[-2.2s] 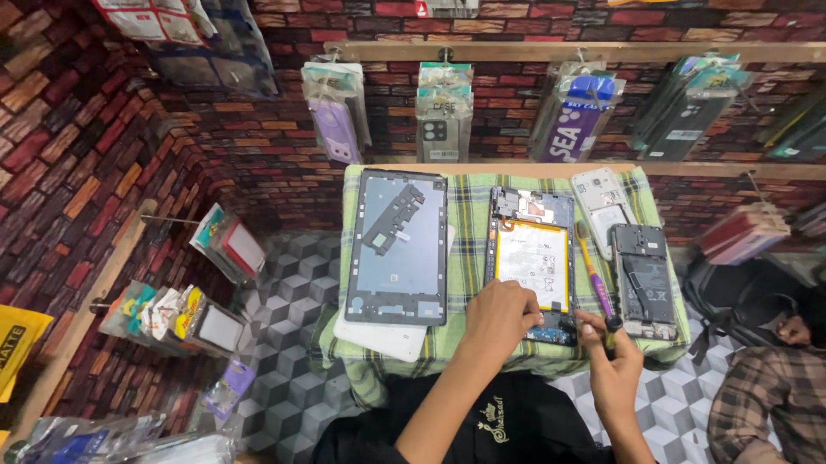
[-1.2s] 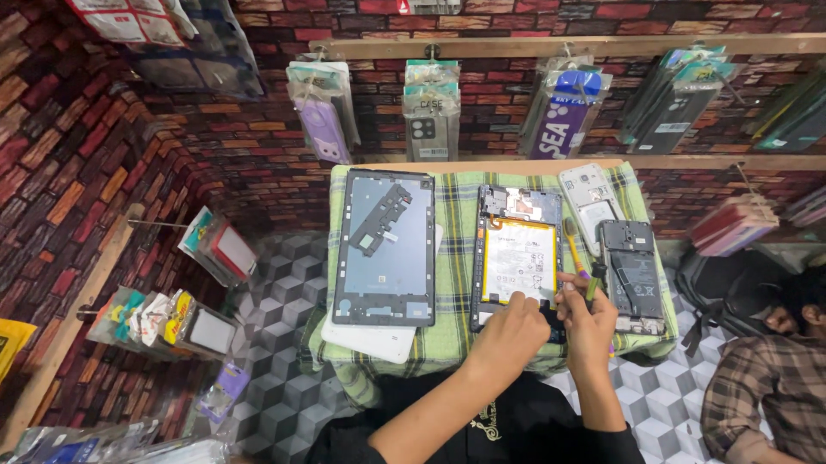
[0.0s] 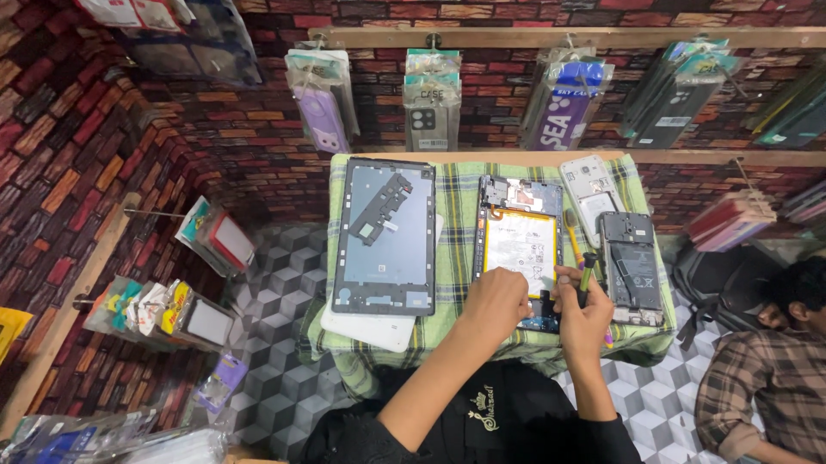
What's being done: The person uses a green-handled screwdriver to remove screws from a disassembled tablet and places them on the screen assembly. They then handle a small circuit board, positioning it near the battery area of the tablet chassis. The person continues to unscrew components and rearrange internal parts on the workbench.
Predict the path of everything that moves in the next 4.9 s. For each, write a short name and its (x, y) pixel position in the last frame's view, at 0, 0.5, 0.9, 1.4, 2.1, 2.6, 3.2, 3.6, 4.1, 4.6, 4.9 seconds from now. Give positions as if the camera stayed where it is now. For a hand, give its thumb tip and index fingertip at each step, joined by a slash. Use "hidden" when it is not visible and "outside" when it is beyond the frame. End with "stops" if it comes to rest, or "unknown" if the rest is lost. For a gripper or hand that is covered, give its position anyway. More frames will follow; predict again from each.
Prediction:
green and black screwdriver: (586, 276) (586, 276) (583, 278) (583, 279) (600, 289) (556, 317) (551, 318) (551, 327) (545, 335) (537, 341) (569, 326)
left hand: (530, 311)/(517, 307) (531, 314)/(520, 307) (529, 315)/(520, 310) (525, 319)/(528, 312) (533, 309)/(521, 305) (518, 285)/(517, 279) (521, 288)/(520, 284) stops
right hand: (565, 278)/(558, 269) (564, 278)/(558, 268) (562, 279)/(557, 269) (563, 280)/(557, 272) (576, 288)/(574, 278) (546, 320)/(551, 308) (546, 324)/(549, 310) (555, 335)/(548, 318) (552, 340)/(543, 326) (547, 345)/(541, 331) (564, 335)/(563, 325)

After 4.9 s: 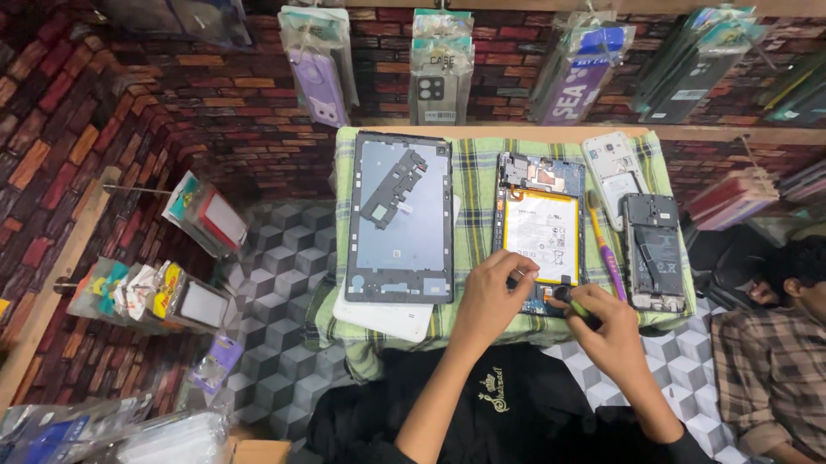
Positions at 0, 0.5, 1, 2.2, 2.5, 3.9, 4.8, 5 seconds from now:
green and black screwdriver: (577, 307) (611, 348) hidden hidden hidden (575, 279) (573, 287) (590, 286)
left hand: (534, 274)/(533, 269) (540, 280)/(534, 273) (548, 298)/(534, 272) stops
right hand: (572, 316)/(571, 305) (588, 358)/(584, 340) (559, 427)/(545, 407) (577, 440)/(569, 421) (581, 437)/(574, 418) (547, 300)/(554, 300) (559, 294)/(558, 289) (580, 296)/(578, 287)

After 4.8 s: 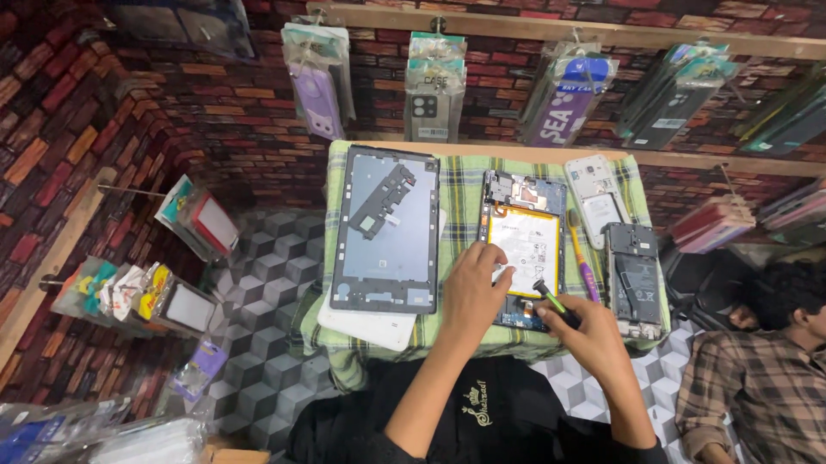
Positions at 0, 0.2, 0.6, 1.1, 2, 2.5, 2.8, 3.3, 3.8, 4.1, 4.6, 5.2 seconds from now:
green and black screwdriver: (556, 304) (572, 304) (639, 281) (683, 278) (708, 346) (712, 362) (692, 354) (679, 350) (655, 339) (628, 316) stops
small black board cover plate: (383, 200) (383, 200) (383, 200) (383, 200) (416, 206) (534, 306) (528, 312) (529, 311) (533, 312) (534, 313) (526, 312) (526, 312)
left hand: (510, 269)/(500, 263) (509, 270)/(503, 266) (512, 271)/(507, 267) (425, 233)/(407, 214) (415, 223)/(410, 210) (517, 293)/(519, 282) (513, 300)/(514, 284) (526, 324)/(523, 301) (525, 329)/(531, 307) (516, 327)/(526, 299) (412, 274)/(420, 265) (416, 264)/(411, 260)
right hand: (542, 311)/(542, 306) (563, 313)/(562, 305) (624, 274)/(636, 278) (670, 287)/(680, 274) (675, 344)/(766, 349) (680, 360)/(768, 369) (665, 354)/(751, 357) (650, 351)/(736, 351) (626, 338)/(708, 337) (600, 316)/(676, 318) (595, 315)/(670, 318) (594, 319)/(668, 321)

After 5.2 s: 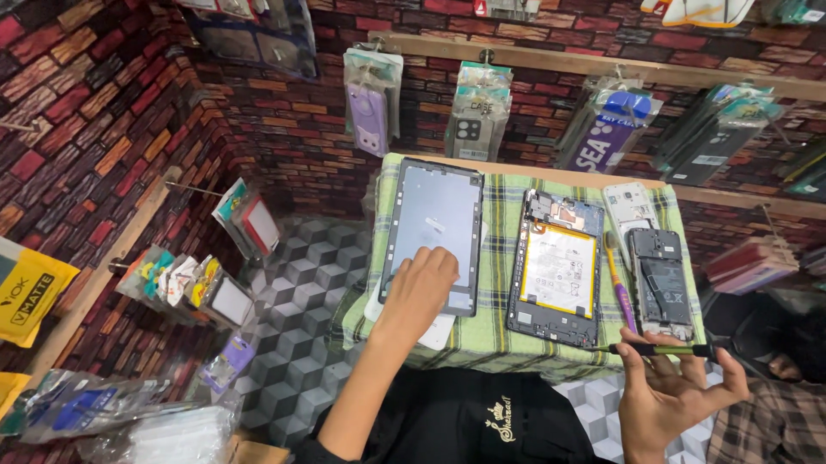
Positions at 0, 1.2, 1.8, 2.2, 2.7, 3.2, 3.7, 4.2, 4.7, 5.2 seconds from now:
green and black screwdriver: (658, 349) (630, 307) (630, 314) (631, 313) (630, 313) (629, 313) (627, 312) (629, 313) (628, 315) (612, 310)
left hand: (452, 276)/(448, 272) (550, 301)/(546, 289) (553, 308)/(551, 290) (549, 307)/(547, 289) (551, 306)/(547, 289) (548, 306)/(546, 287) (544, 304)/(543, 286) (547, 303)/(544, 286) (544, 303)/(544, 285) (536, 293)/(528, 274)
right hand: (627, 346)/(706, 353) (608, 291)/(691, 303) (609, 300)/(688, 314) (609, 298)/(691, 314) (608, 297)/(686, 312) (606, 296)/(687, 311) (604, 297)/(685, 310) (605, 298)/(688, 312) (605, 297)/(690, 314) (587, 308)/(655, 302)

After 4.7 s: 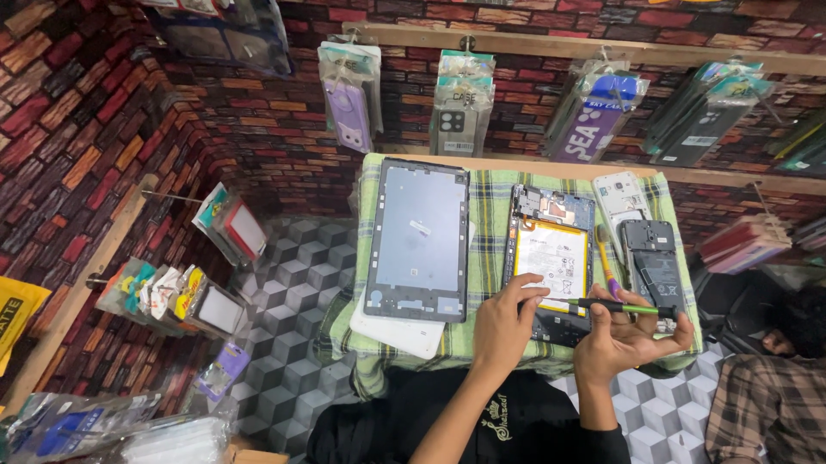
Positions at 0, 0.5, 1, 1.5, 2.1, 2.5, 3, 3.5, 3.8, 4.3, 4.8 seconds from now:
green and black screwdriver: (622, 307) (605, 302) (582, 297) (605, 302) (612, 307) (614, 309) (611, 320) (599, 324) (589, 315) (598, 309) (593, 309)
left hand: (537, 297)/(536, 279) (528, 288)/(520, 269) (529, 288)/(520, 269) (541, 296)/(533, 273) (544, 299)/(540, 279) (542, 298)/(539, 281) (538, 293)/(532, 272) stops
right hand: (598, 289)/(684, 304) (580, 301)/(649, 293) (563, 304)/(612, 293) (582, 300)/(641, 301) (588, 305)/(650, 310) (590, 305)/(653, 313) (589, 319)/(651, 317) (580, 327)/(632, 321) (581, 326)/(622, 308) (580, 321)/(629, 301) (574, 320)/(628, 298)

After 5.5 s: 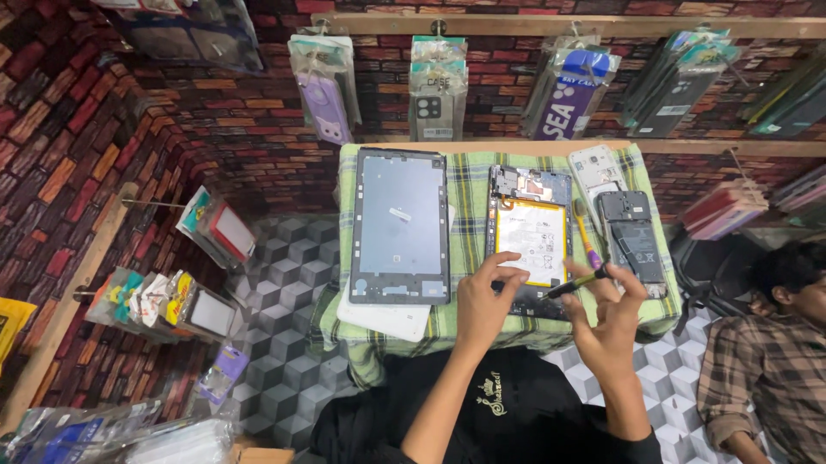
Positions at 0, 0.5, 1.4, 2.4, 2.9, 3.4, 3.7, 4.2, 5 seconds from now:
green and black screwdriver: (576, 282) (572, 281) (608, 295) (592, 302) (595, 304) (592, 306) (604, 312) (577, 307) (561, 299)
left hand: (524, 276)/(517, 257) (518, 274)/(515, 255) (524, 283)/(521, 264) (514, 276)/(503, 241) (515, 276)/(505, 242) (514, 275)/(505, 241) (501, 266)/(498, 236) stops
right hand: (563, 297)/(607, 270) (549, 290)/(602, 263) (578, 297)/(647, 293) (564, 297)/(637, 310) (569, 298)/(639, 313) (568, 300)/(633, 318) (576, 309)/(643, 317) (565, 314)/(611, 302) (554, 309)/(590, 288)

